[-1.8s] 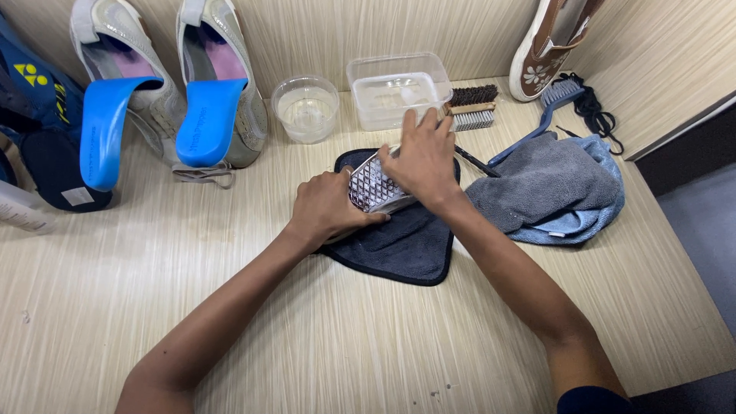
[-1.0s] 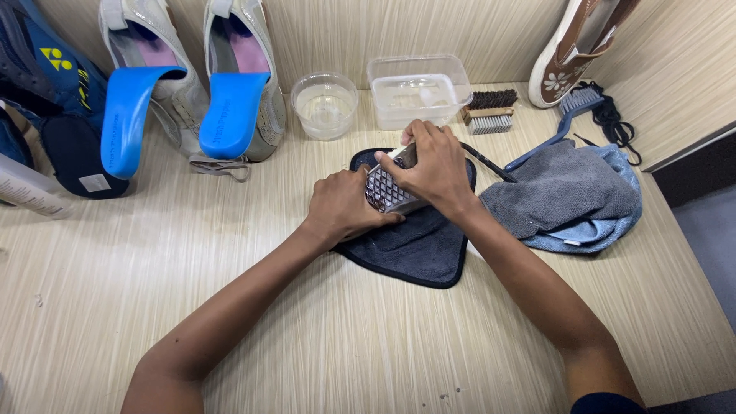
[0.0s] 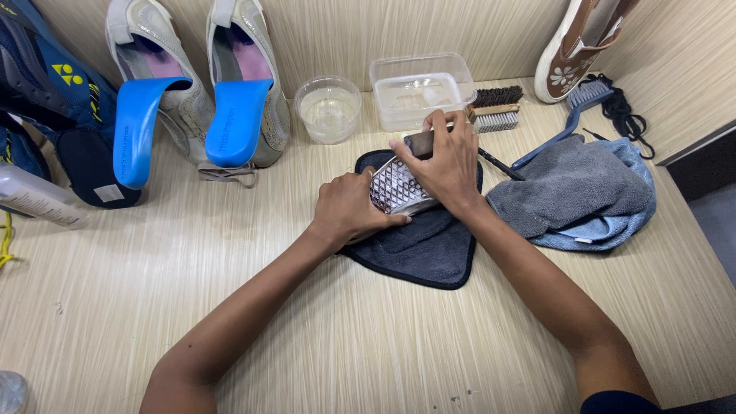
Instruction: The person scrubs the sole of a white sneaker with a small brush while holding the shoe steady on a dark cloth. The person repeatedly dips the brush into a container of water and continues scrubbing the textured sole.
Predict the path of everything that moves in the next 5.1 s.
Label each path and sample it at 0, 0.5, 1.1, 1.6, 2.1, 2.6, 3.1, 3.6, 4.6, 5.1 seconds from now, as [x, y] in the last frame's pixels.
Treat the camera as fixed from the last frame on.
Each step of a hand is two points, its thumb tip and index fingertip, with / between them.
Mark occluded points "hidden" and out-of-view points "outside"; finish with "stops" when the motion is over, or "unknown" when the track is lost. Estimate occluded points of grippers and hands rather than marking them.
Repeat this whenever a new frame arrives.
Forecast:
small wooden block scrub brush: [431, 140] [422, 147] [444, 129] [416, 149] [417, 146] [445, 132] [426, 138] [439, 137] [414, 144] [414, 151]
right hand: [390, 145]/[430, 135] [380, 153]/[420, 142] [410, 133]/[442, 129] [383, 150]/[409, 148] [384, 158]/[399, 149] [415, 143]/[441, 132] [388, 144]/[421, 131] [405, 138]/[422, 139] [385, 143]/[414, 142] [383, 152]/[412, 154]

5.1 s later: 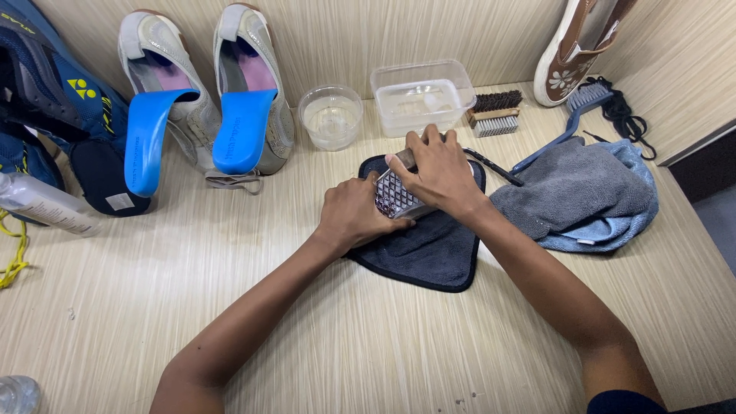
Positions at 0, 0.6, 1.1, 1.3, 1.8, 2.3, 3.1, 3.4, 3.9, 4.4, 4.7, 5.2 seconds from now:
small wooden block scrub brush: [416, 155] [426, 140] [425, 142] [415, 154] [409, 164] [419, 148] [430, 148] [407, 171] [421, 155] [435, 145] [411, 168] [430, 149]
right hand: [386, 156]/[414, 158] [395, 142]/[421, 140] [396, 140]/[422, 141] [384, 159]/[413, 156] [376, 166]/[400, 162] [390, 155]/[411, 148] [405, 163]/[423, 154] [380, 185]/[396, 174] [398, 169]/[415, 158] [413, 162]/[429, 151] [389, 185]/[401, 173] [406, 163]/[423, 156]

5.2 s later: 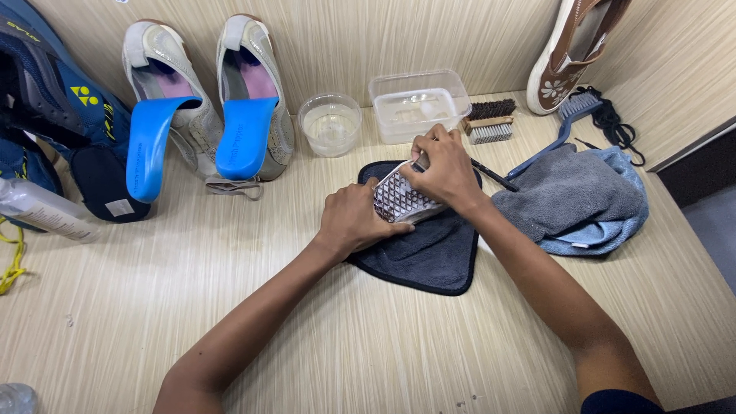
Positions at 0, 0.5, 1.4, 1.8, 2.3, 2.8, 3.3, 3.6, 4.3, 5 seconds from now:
small wooden block scrub brush: [428, 155] [426, 154] [437, 147] [426, 155] [430, 151] [415, 164] [411, 172] [449, 141] [430, 155] [410, 172]
right hand: [405, 169]/[421, 162] [403, 166]/[421, 160] [416, 157]/[433, 150] [405, 168]/[421, 159] [407, 164]/[425, 157] [391, 173]/[408, 169] [383, 181]/[400, 172] [426, 151]/[444, 149] [407, 161]/[426, 155] [385, 181]/[403, 173]

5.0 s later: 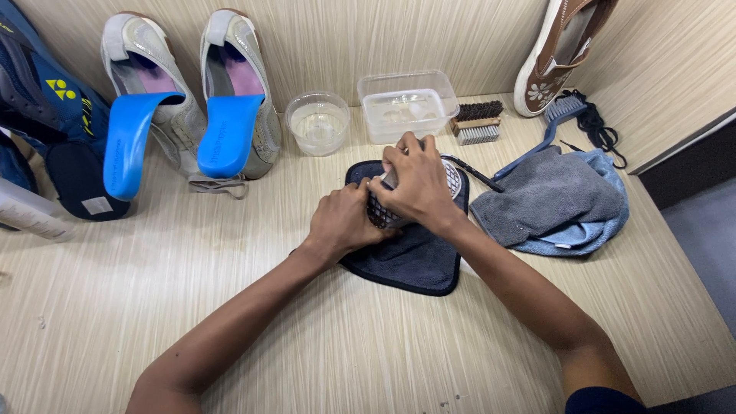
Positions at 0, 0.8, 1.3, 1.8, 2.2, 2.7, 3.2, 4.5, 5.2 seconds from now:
small wooden block scrub brush: [398, 173] [395, 175] [404, 164] [423, 148] [425, 149] [429, 147] [415, 176] [429, 169] [410, 187]
right hand: [373, 182]/[392, 174] [372, 188]/[388, 179] [380, 178]/[397, 170] [400, 157]/[418, 150] [399, 158]/[415, 154] [410, 157]/[427, 153] [395, 192]/[407, 184] [415, 186]/[426, 179] [391, 210]/[402, 200]

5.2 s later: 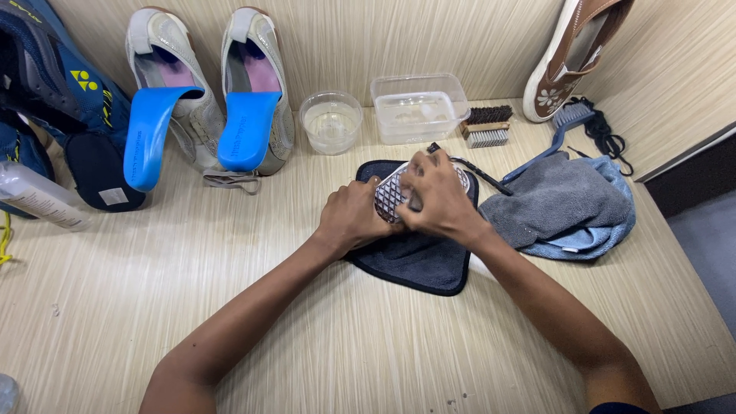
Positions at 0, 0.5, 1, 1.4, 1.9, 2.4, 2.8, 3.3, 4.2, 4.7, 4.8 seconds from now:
sneaker with white lattice-patterned sole: [392, 198] [394, 197] [398, 197] [398, 198] [391, 197] [374, 198] [373, 199] [384, 204] [378, 197] stops
small wooden block scrub brush: [420, 185] [431, 187] [453, 171] [459, 170] [463, 165] [441, 183] [425, 185] [430, 166] [439, 177] [427, 196] [439, 182]
dark cloth with black trim: [413, 239] [413, 239] [413, 239] [413, 239] [402, 238] [379, 241] [380, 244] [397, 248] [388, 243] stops
left hand: [405, 227]/[377, 191] [408, 228]/[375, 188] [411, 230]/[376, 188] [410, 229]/[376, 189] [396, 227]/[371, 184] [393, 231]/[380, 166] [396, 229]/[377, 171] [414, 227]/[374, 178] [407, 221]/[371, 176] stops
right hand: [400, 207]/[411, 198] [413, 207]/[424, 196] [438, 188]/[448, 179] [441, 186]/[454, 178] [446, 178]/[456, 171] [413, 196]/[435, 167] [398, 209]/[419, 166] [404, 168]/[429, 149] [416, 190]/[431, 157] [402, 217]/[409, 181] [410, 195]/[424, 173]

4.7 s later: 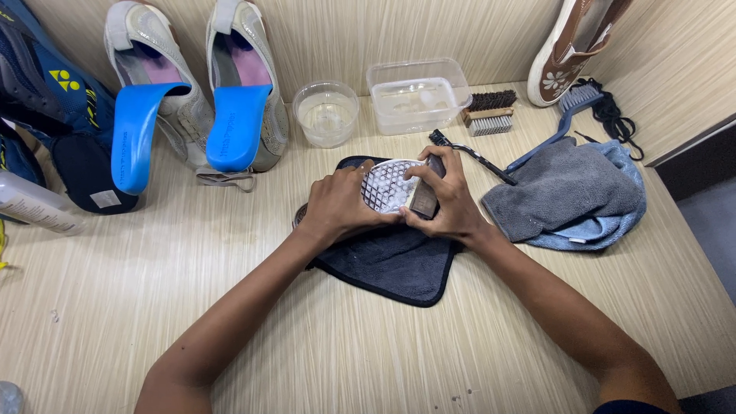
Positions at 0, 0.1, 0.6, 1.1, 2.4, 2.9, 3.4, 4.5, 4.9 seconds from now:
sneaker with white lattice-patterned sole: [373, 194] [373, 193] [369, 192] [355, 192] [361, 192] [360, 191] [362, 191] [370, 196] [368, 197]
small wooden block scrub brush: [425, 191] [437, 176] [443, 169] [455, 170] [435, 153] [410, 77] [409, 77] [427, 170] [415, 199]
dark cloth with black trim: [384, 240] [384, 240] [380, 238] [375, 238] [390, 235] [399, 233] stops
left hand: [404, 220]/[369, 165] [405, 219]/[370, 166] [401, 218]/[370, 162] [372, 219]/[347, 164] [385, 222]/[355, 162] [389, 219]/[358, 159] [388, 218]/[359, 158] [399, 221]/[364, 166] [398, 223]/[363, 166]
right hand: [400, 213]/[407, 175] [408, 190]/[422, 167] [419, 184]/[432, 166] [440, 182]/[443, 156] [414, 166]/[420, 133] [384, 82]/[426, 66] [383, 81]/[431, 54] [405, 174]/[420, 156] [390, 215]/[403, 195]

